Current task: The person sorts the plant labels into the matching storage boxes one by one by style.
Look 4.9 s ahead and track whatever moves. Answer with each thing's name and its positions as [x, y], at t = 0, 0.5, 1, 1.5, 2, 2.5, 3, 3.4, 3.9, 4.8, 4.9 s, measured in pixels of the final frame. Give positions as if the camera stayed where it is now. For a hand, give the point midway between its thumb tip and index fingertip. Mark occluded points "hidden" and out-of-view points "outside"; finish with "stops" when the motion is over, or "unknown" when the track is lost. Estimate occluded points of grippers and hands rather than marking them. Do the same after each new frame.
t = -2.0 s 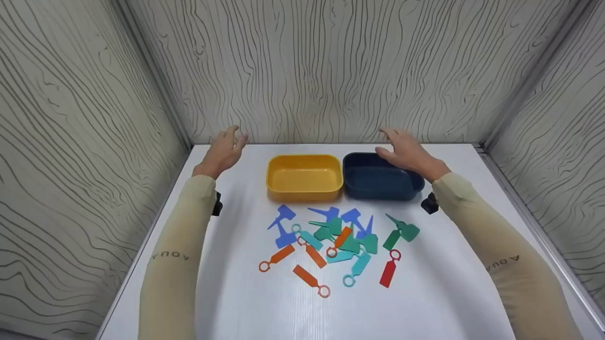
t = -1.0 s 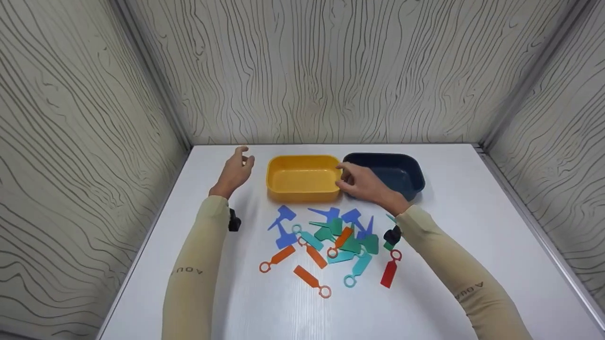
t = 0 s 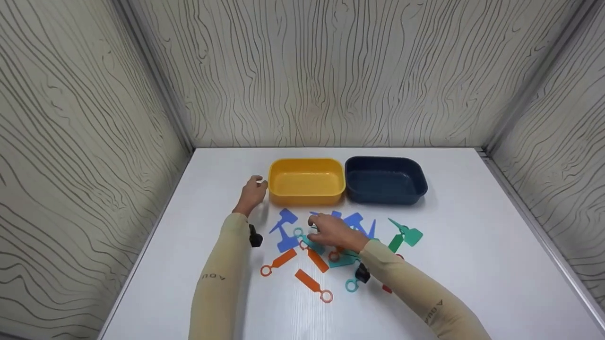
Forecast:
turquoise ring-top plant label: [310, 242] [307, 238] [306, 238] [313, 225] [331, 201] [349, 180] [366, 175] [371, 171] [368, 186] stops
right hand: [315, 239] [316, 249] [316, 249] [322, 236] [341, 214] [359, 195] [376, 187] [382, 185] [366, 192] [323, 235] [319, 240]

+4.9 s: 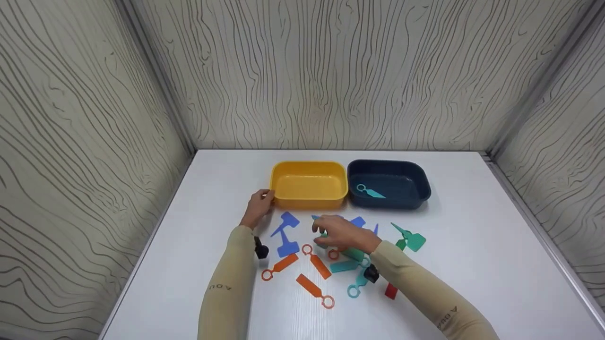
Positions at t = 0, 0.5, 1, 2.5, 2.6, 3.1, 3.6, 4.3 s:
orange ring-top plant label: [282, 265] [282, 265] [281, 266] [285, 266] [287, 263] [303, 244] [317, 222] [347, 194]
right hand: [321, 245] [302, 264] [296, 270] [301, 271] [303, 269] [318, 251] [332, 230] [362, 205]

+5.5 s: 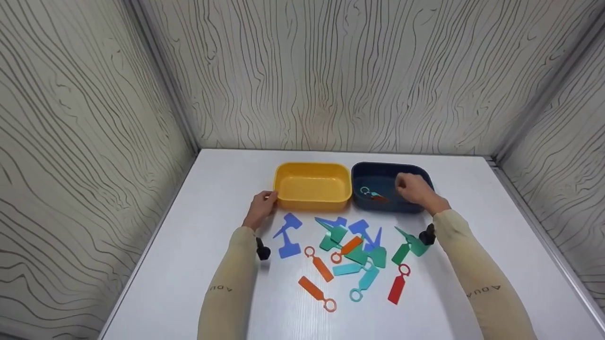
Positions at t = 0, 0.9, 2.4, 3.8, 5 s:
orange ring-top plant label: [320, 265] [320, 265] [320, 266] [343, 244] [377, 191]
right hand: [403, 197] [382, 219] [314, 257] [332, 234] [387, 179]

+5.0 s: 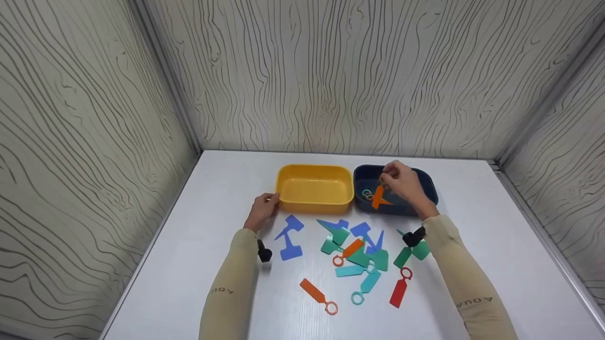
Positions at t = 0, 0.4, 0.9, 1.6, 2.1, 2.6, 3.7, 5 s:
right hand: [389, 182] [391, 176] [387, 177] [380, 191] [359, 210] [335, 244] [316, 299] [316, 300]

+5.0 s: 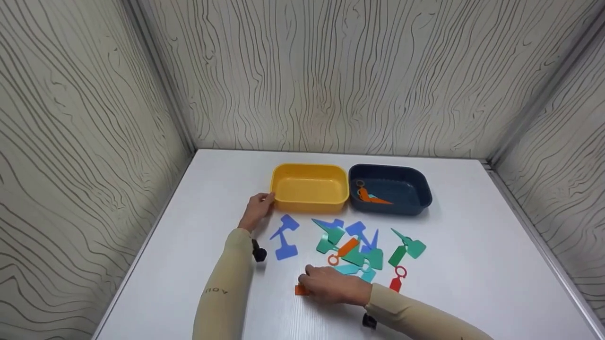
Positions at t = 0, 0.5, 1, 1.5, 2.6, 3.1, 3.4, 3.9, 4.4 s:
orange ring-top plant label: [305, 291] [306, 294] [311, 271] [328, 235] [363, 187] [369, 184] [374, 200] stops
right hand: [311, 299] [312, 299] [317, 281] [335, 247] [372, 198] [380, 194] [382, 192] [373, 202] [360, 228]

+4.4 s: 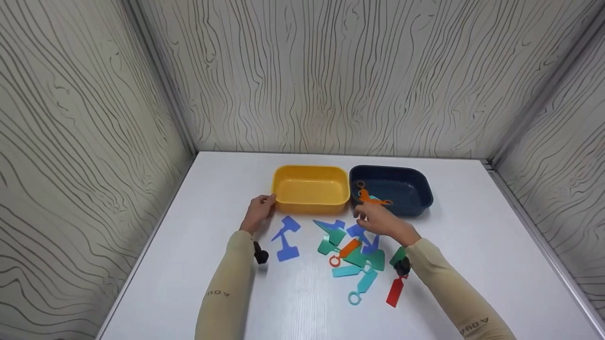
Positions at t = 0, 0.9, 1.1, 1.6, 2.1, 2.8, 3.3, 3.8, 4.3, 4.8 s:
orange ring-top plant label: [347, 250] [345, 251] [345, 250] [345, 252] [342, 251] [344, 252] [353, 231] [367, 200] [386, 189] [394, 188]
right hand: [361, 229] [349, 260] [349, 260] [349, 260] [349, 261] [349, 261] [359, 240] [377, 212] [395, 197] [403, 194]

